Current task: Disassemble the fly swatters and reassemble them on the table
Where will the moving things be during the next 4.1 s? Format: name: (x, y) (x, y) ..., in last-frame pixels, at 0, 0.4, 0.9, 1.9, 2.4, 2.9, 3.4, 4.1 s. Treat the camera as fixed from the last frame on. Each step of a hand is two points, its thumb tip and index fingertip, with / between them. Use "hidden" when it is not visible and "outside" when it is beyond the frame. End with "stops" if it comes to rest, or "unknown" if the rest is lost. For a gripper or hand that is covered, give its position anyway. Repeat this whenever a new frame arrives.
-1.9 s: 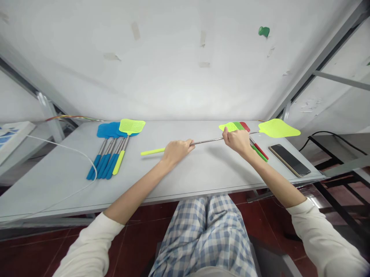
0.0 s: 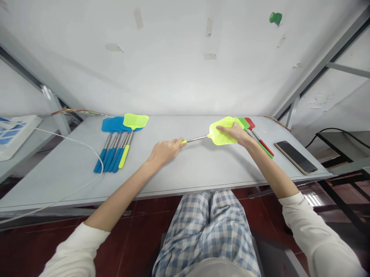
neon yellow fly swatter: (202, 138) (200, 127) (225, 129) (242, 137) stops
neon yellow fly swatter: (130, 138) (130, 138) (130, 138) (192, 143) (204, 140) (205, 137) (210, 136) (203, 135)
left hand: (183, 145)/(177, 145) (186, 141)/(184, 141) (172, 144)/(166, 134) (180, 146)/(186, 140) (204, 144)/(201, 143) (168, 144)/(168, 145) (175, 139)/(168, 143) (155, 141)/(153, 142)
right hand: (219, 126)/(219, 127) (242, 110)/(227, 122) (224, 131)/(222, 134) (206, 142)/(197, 135) (207, 139)/(208, 141) (249, 128)/(246, 129) (225, 133)/(228, 135) (244, 132)/(243, 136)

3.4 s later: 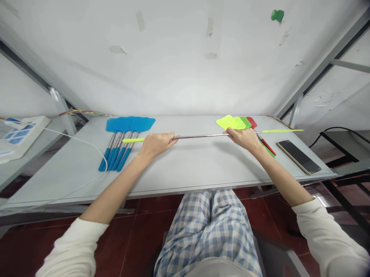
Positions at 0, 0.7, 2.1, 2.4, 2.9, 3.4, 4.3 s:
neon yellow fly swatter: (211, 135) (204, 134) (198, 142) (196, 141) (202, 137) (196, 127) (206, 132)
left hand: (176, 138)/(169, 143) (157, 140)/(155, 142) (199, 144)/(194, 144) (197, 143)/(191, 145) (202, 138)/(198, 139) (162, 133)/(158, 135) (153, 138)/(147, 140)
right hand: (226, 132)/(229, 134) (246, 131)/(244, 135) (214, 132)/(215, 129) (218, 130)/(224, 113) (206, 138)/(205, 138) (247, 127)/(244, 128) (252, 130)/(258, 133)

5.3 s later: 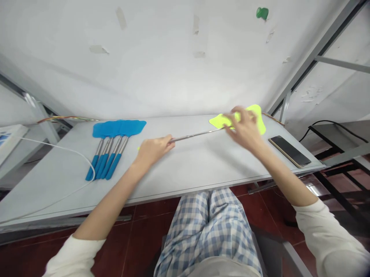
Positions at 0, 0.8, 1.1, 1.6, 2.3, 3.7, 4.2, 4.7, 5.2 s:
neon yellow fly swatter: (202, 134) (196, 136) (206, 129) (229, 134) (231, 136) stops
blue fly swatter: (123, 145) (123, 145) (123, 145) (124, 141) (184, 146) (208, 138) (198, 140) (207, 135) (213, 139)
left hand: (171, 142)/(168, 144) (184, 143)/(180, 147) (206, 149)/(204, 143) (143, 148)/(133, 144) (180, 149)/(182, 145) (175, 145)/(176, 143) (145, 146)/(139, 150) (155, 142)/(152, 146) (187, 143)/(183, 144)
right hand: (223, 124)/(224, 115) (235, 110)/(226, 117) (200, 134)/(200, 137) (229, 135)/(228, 133) (197, 145)/(191, 138) (209, 137)/(211, 136) (244, 127)/(249, 134) (234, 128)/(241, 136) (212, 132)/(220, 143)

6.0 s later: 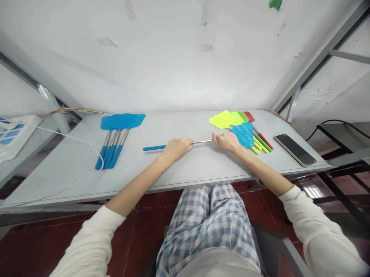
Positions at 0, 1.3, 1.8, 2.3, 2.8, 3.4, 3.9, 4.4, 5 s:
blue fly swatter: (202, 142) (191, 142) (195, 142) (195, 145) (197, 130) (202, 132) (217, 133) (212, 133) (213, 143)
left hand: (187, 144)/(186, 142) (179, 145)/(176, 144) (186, 145)/(184, 144) (197, 146)/(193, 150) (191, 133)/(186, 133) (179, 139)/(176, 141) (187, 139)/(186, 136) (161, 140)/(155, 145) (150, 147)/(143, 151)
right hand: (216, 134)/(223, 141) (228, 131)/(226, 126) (225, 132)/(223, 127) (211, 136)/(210, 138) (227, 123)/(231, 108) (226, 128)/(225, 129) (213, 132)/(221, 132) (247, 129)/(255, 134) (265, 134)/(272, 142)

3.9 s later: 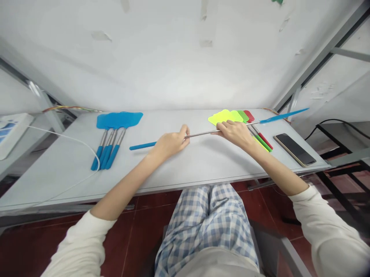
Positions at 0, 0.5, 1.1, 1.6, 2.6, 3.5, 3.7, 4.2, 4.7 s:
blue fly swatter: (217, 132) (212, 132) (212, 141) (217, 134) (224, 130) (192, 133) (197, 139) (191, 120) (217, 130)
left hand: (186, 138)/(184, 134) (159, 139)/(153, 144) (148, 146)/(141, 151) (158, 145)/(154, 149) (185, 141)/(179, 141) (165, 141)/(160, 141) (183, 145)/(177, 146) (185, 136)/(183, 141) (154, 141)/(150, 135)
right hand: (212, 131)/(220, 131) (247, 128)/(255, 132) (265, 133)/(272, 141) (261, 125)/(268, 134) (227, 123)/(234, 132) (229, 111)/(229, 116) (218, 111)/(222, 120) (217, 117)/(217, 127) (218, 134)/(220, 138)

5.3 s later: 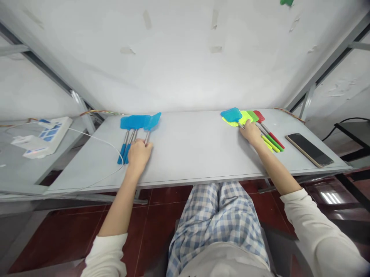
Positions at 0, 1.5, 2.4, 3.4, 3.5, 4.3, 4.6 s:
blue fly swatter: (243, 129) (232, 122) stops
blue fly swatter with detachable head: (147, 138) (166, 125) (188, 130) (188, 132) (187, 133) (181, 121) (183, 124)
left hand: (148, 144)/(145, 142) (151, 136)/(147, 136) (158, 138)/(161, 134) (158, 139)/(161, 135) (162, 139)/(164, 137) (212, 128)/(213, 128) (206, 129)/(212, 130)
right hand: (242, 129)/(247, 125) (262, 122)/(264, 122) (240, 126)/(232, 125) (241, 129)/(233, 128) (241, 130)/(233, 130) (246, 126)/(236, 122) (247, 127)/(240, 123)

